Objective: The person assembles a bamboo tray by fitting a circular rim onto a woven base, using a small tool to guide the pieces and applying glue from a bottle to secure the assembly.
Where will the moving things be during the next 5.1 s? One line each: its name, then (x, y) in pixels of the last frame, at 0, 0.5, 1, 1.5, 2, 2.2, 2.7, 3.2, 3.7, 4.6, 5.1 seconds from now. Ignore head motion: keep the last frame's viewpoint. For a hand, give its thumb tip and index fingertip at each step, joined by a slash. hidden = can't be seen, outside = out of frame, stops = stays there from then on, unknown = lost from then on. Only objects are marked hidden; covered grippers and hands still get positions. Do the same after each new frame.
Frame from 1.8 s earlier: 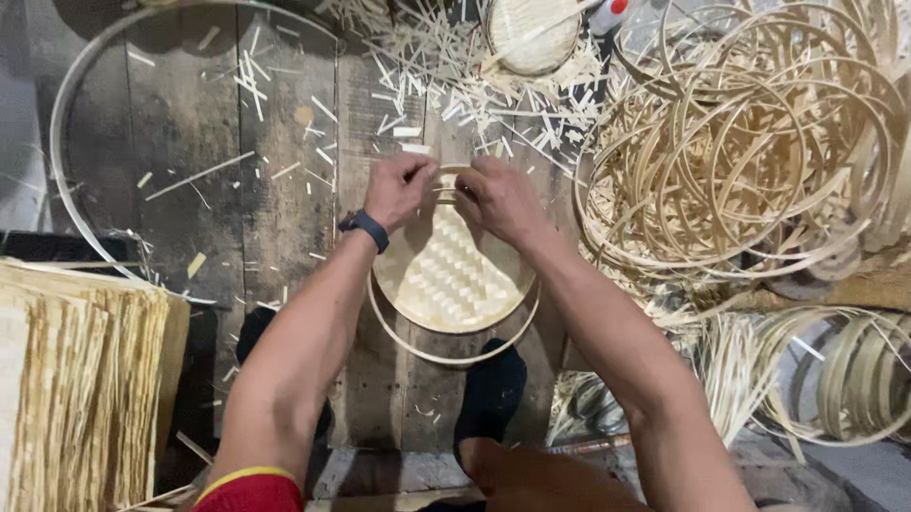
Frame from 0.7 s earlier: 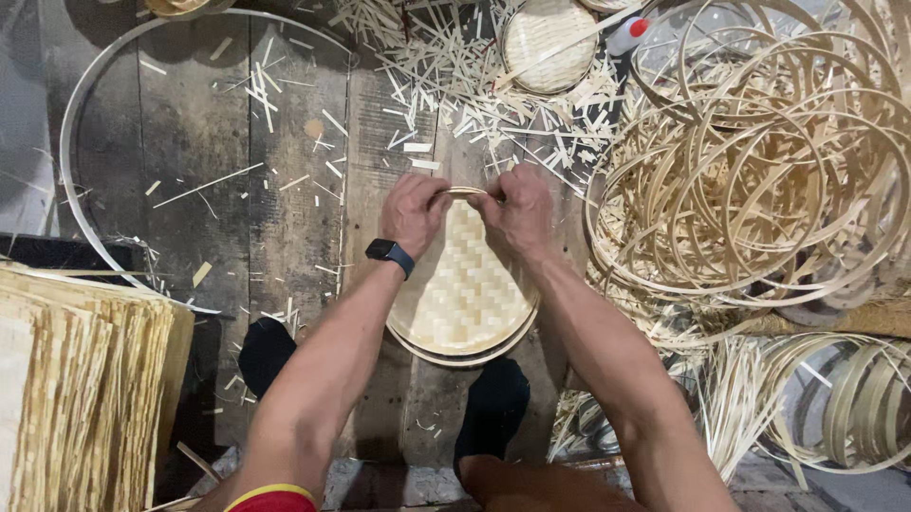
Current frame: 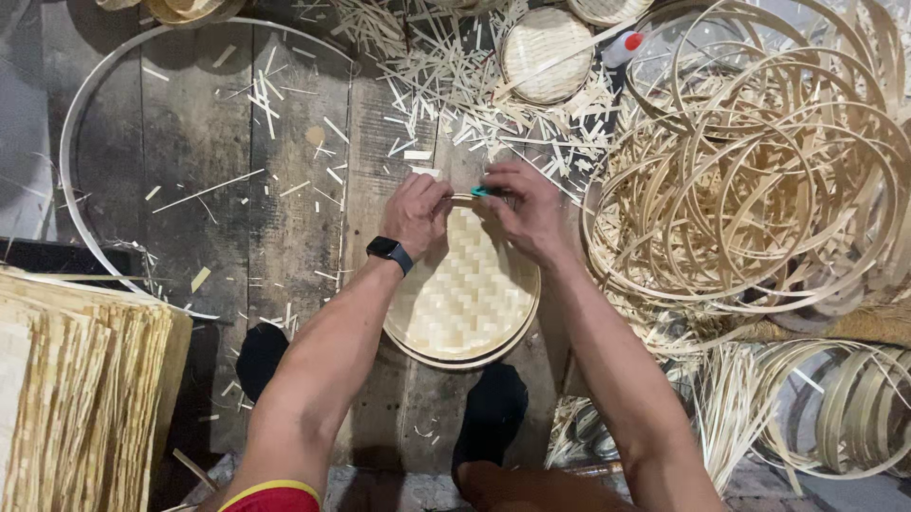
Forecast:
round woven bamboo tray: (461, 279) (461, 280) (459, 268) (455, 272) (446, 266) (446, 262) (447, 257) (442, 236) (446, 235) (437, 242) (438, 239)
bamboo rim hoop: (461, 283) (461, 282) (458, 274) (455, 275) (446, 267) (446, 262) (447, 257) (442, 236) (446, 235) (437, 242) (438, 239)
small green clip: (481, 191) (457, 193) (368, 186) stops
left hand: (448, 203)/(448, 195) (446, 201)/(446, 194) (417, 357)/(418, 319) (407, 355)/(404, 337) (412, 340)/(403, 331) (412, 339)/(401, 329) (417, 342)/(403, 323) (413, 313)/(405, 308) (412, 312)/(405, 304) (429, 332)/(407, 316) (431, 328)/(407, 313)
right hand: (485, 201)/(489, 171) (477, 204)/(473, 201) (487, 372)/(489, 345) (476, 360)/(484, 349) (471, 348)/(471, 340) (474, 344)/(475, 338) (465, 361)/(454, 339) (471, 331)/(475, 311) (467, 315)/(474, 300) (413, 171)/(442, 156) (418, 168)/(431, 160)

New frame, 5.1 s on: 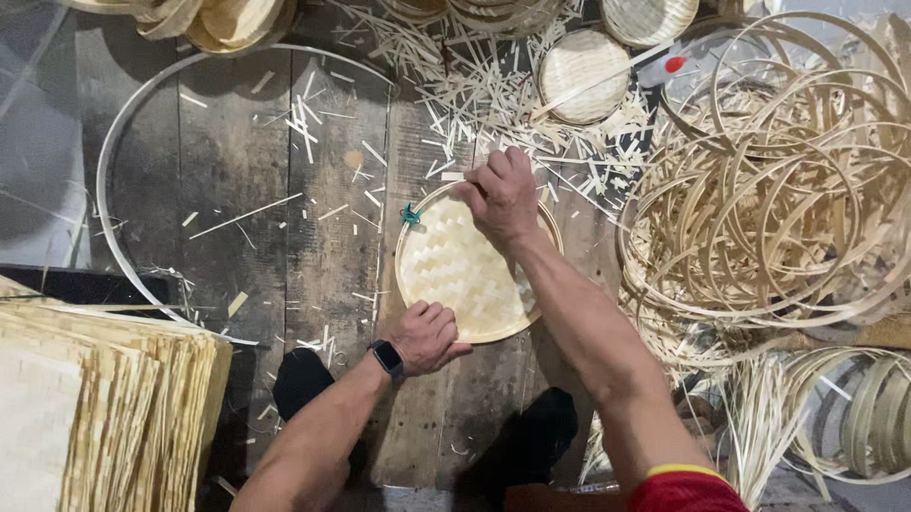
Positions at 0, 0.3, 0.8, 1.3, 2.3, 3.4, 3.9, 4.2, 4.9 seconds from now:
round woven bamboo tray: (477, 262) (476, 265) (480, 263) (482, 259) (480, 253) (466, 245) (463, 239) stops
bamboo rim hoop: (477, 262) (476, 265) (480, 263) (482, 259) (480, 253) (466, 245) (463, 239) stops
small green clip: (410, 215) (410, 215) (410, 215) (404, 228) (362, 280) stops
left hand: (469, 350)/(444, 335) (473, 353)/(449, 333) (482, 351)/(453, 333) (475, 348)/(453, 331) (436, 330)/(428, 320) (430, 330)/(428, 316) (444, 325)/(428, 309) stops
right hand: (458, 192)/(472, 184) (479, 196)/(494, 188) (543, 213)/(555, 217) (416, 225)/(396, 202) (478, 343)/(480, 336) (498, 336)/(495, 325) (465, 327)/(463, 323) stops

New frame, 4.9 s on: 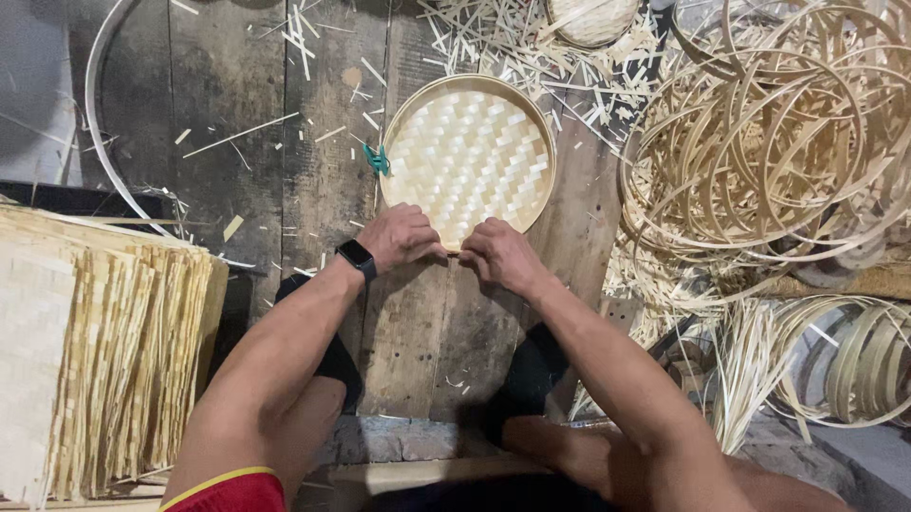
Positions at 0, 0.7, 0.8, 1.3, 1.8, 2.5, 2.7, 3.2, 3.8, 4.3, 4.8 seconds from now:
round woven bamboo tray: (468, 164) (454, 161) (458, 156) (455, 159) (455, 159) (456, 163) (456, 164) (458, 184) (454, 174) (449, 173) (426, 223)
bamboo rim hoop: (468, 164) (454, 161) (458, 156) (455, 159) (455, 159) (456, 163) (456, 164) (458, 184) (454, 174) (449, 173) (426, 223)
left hand: (438, 253)/(426, 244) (412, 242)/(417, 235) (415, 244)/(419, 237) (411, 241)/(419, 239) (427, 240)/(423, 239) (426, 242)/(426, 238) (427, 249)/(425, 241) (440, 247)/(431, 238) (384, 212)/(360, 208) (387, 222)/(379, 228) (478, 284)/(461, 240)
right hand: (463, 259)/(466, 252) (449, 261)/(446, 248) (450, 259)/(446, 246) (449, 248)/(449, 244) (448, 250)/(450, 247) (455, 256)/(471, 240) (470, 268)/(474, 251) (481, 249)/(495, 233) (497, 245)/(501, 224) (511, 229)/(530, 221) (508, 225)/(516, 218)

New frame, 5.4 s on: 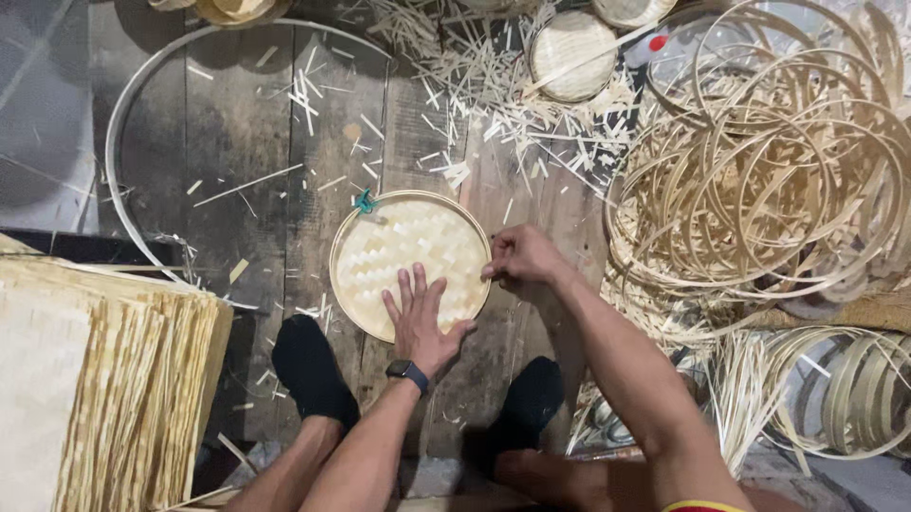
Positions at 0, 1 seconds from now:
round woven bamboo tray: (410, 267) (357, 227)
bamboo rim hoop: (410, 267) (357, 227)
small green clip: (366, 203) (449, 109)
left hand: (471, 323)/(441, 278) (242, 223)/(240, 214)
right hand: (487, 272)/(502, 264) (445, 129)/(443, 116)

